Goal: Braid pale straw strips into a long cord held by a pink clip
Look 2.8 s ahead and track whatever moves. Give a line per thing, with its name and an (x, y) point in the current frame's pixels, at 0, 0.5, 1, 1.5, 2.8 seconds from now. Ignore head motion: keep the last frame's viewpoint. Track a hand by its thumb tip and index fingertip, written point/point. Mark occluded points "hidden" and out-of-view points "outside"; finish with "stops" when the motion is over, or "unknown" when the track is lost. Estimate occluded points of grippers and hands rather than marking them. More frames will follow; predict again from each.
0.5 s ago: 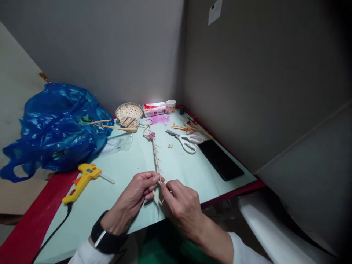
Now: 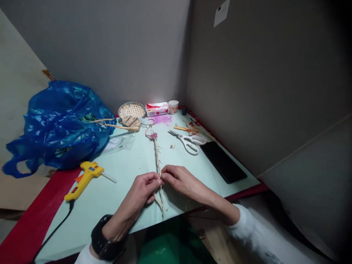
left hand: (165, 178)/(164, 184) (157, 184)/(158, 193) (154, 174)/(156, 178) (167, 171)/(164, 182) (165, 174)/(161, 182)
right hand: (163, 174)/(162, 181) (160, 176)/(158, 182) (159, 176)/(159, 188) (164, 176)/(163, 188) (169, 158)/(167, 159)

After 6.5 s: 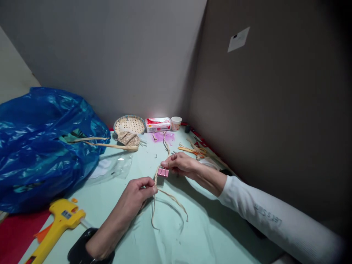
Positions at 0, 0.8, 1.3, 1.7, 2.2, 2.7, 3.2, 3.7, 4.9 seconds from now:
braided pale straw cord: (157, 170) (162, 168) (160, 167) (155, 162) (149, 143) (149, 150) (148, 149) (144, 150) (154, 147)
pink binder clip: (163, 172) (166, 176) (164, 179) (160, 173) (152, 137) (155, 161) (155, 157) (152, 160) (152, 160)
left hand: (159, 188)/(154, 193) (166, 199)/(162, 204) (165, 196)/(160, 202) (160, 192)/(156, 197) (154, 154)/(149, 157) (156, 171)/(151, 174) (156, 169)/(151, 171) (156, 171)/(155, 173) (163, 168)/(155, 178)
right hand: (159, 166)/(168, 168) (164, 169)/(167, 173) (161, 171)/(166, 175) (158, 167)/(158, 171) (151, 133)/(153, 134) (151, 156)/(153, 158) (151, 151)/(152, 156) (150, 155)/(153, 160) (155, 156)/(151, 156)

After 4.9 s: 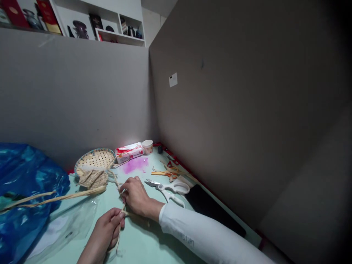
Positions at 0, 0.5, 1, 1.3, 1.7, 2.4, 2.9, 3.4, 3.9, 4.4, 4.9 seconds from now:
braided pale straw cord: (118, 186) (117, 188) (117, 189) (117, 189) (115, 192) (111, 192) (112, 191) (115, 194) stops
long pale straw strip: hidden hidden hidden (170, 168) (155, 165) (132, 233) (136, 237) (145, 247) (145, 261) (147, 258) outside
left hand: (129, 209)/(122, 224) (128, 215)/(120, 226) (128, 214)/(122, 225) (128, 213)/(122, 228) (127, 213)/(122, 227) (123, 220)/(123, 214) (128, 214)/(124, 229) (129, 214)/(122, 229) (129, 219)/(123, 231) (129, 217)/(124, 230) (130, 221)/(124, 228)
right hand: (124, 194)/(120, 195) (133, 213)/(125, 201) (165, 168)/(165, 164) (166, 166)/(166, 163) (153, 169)/(154, 168) (127, 233)/(134, 233) (137, 241)/(141, 242) outside (163, 254)/outside (130, 220)/(131, 222) (131, 223)/(132, 224)

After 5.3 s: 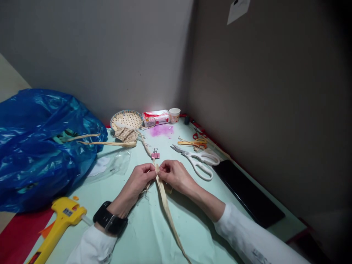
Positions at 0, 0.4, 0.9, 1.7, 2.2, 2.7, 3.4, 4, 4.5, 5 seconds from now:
long pale straw strip: (168, 211) (167, 210) (166, 210) (166, 216) (173, 198) (172, 214) (168, 215) (169, 216) (184, 204) (185, 200)
thin pale straw sliver: hidden hidden hidden hidden (215, 203) (254, 157) hidden hidden (218, 152) (218, 152)
left hand: (159, 173)/(155, 176) (158, 175)/(154, 177) (158, 174)/(154, 176) (157, 175)/(155, 178) (158, 174)/(155, 178) (160, 174)/(156, 177) (159, 172)/(153, 176) (160, 172)/(155, 176) (158, 169)/(158, 175) (157, 165)/(155, 172)
right hand: (161, 174)/(160, 176) (161, 175)/(160, 176) (162, 174)/(161, 176) (161, 175)/(161, 176) (227, 215)/(216, 215) (243, 153)/(233, 150) (160, 172)/(153, 170) (162, 165)/(159, 170) (162, 167)/(162, 170) (165, 170)/(162, 171)

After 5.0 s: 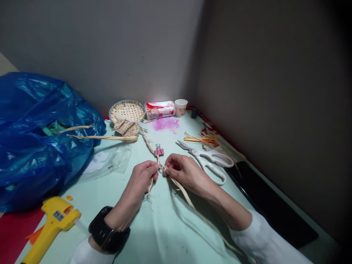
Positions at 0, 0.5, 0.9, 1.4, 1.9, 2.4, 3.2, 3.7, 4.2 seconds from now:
long pale straw strip: (194, 209) (189, 176) (173, 182) (186, 199) (175, 197) (169, 199) (179, 205) (178, 202) (179, 193)
right hand: (170, 171)/(167, 171) (190, 149)/(184, 149) (167, 160)/(163, 161) (165, 168)/(160, 173) (161, 169)/(159, 174) (165, 176)/(161, 180) (167, 170)/(165, 180) (167, 168)/(165, 176) (162, 166)/(163, 176)

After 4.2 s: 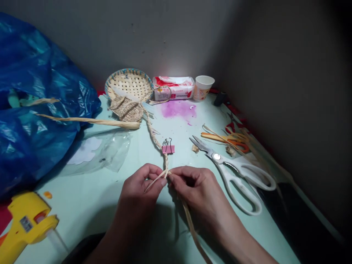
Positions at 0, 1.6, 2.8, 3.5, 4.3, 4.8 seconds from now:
braided pale straw cord: (154, 138) (154, 142) (154, 143) (151, 143) (152, 143) (154, 145)
long pale straw strip: (191, 224) (192, 233) outside outside (183, 256) outside
left hand: (168, 179)/(162, 178) (148, 201)/(148, 198) unknown
right hand: (169, 176)/(169, 190) (173, 178)/(168, 184) (181, 185)/(173, 183) (159, 201)/(152, 193) (171, 176)/(171, 178) (172, 174)/(169, 183)

